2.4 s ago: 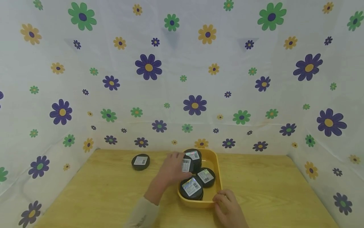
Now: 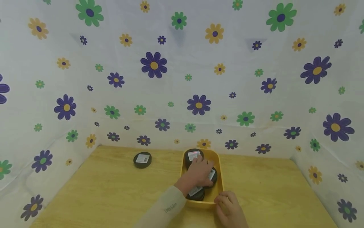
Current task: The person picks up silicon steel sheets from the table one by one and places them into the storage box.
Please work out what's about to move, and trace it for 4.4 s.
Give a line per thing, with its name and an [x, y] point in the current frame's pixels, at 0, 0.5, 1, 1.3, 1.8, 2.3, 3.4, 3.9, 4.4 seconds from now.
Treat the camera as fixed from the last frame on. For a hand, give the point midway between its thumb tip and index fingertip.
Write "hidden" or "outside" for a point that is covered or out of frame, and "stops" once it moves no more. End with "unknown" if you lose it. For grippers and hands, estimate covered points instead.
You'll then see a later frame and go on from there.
left hand: [205, 169] [206, 170] [204, 168] [200, 166] [196, 165] [169, 152] [146, 152] [143, 153] [141, 155]

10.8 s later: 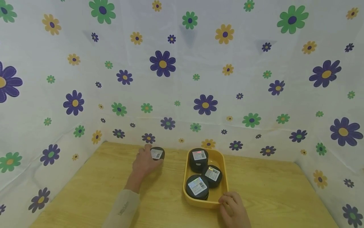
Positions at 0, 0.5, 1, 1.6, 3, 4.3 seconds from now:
black round disc with white label: [156, 154] [161, 152] [164, 152] [168, 152] [185, 157] [202, 163]
left hand: [152, 150] [156, 149] [159, 149] [162, 149] [180, 154] [196, 160]

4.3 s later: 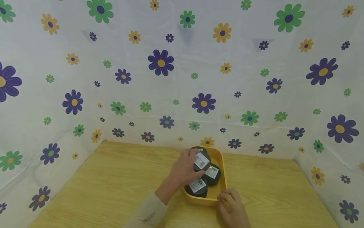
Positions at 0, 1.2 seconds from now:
black round disc with white label: [201, 161] [211, 169]
left hand: [194, 158] [204, 165]

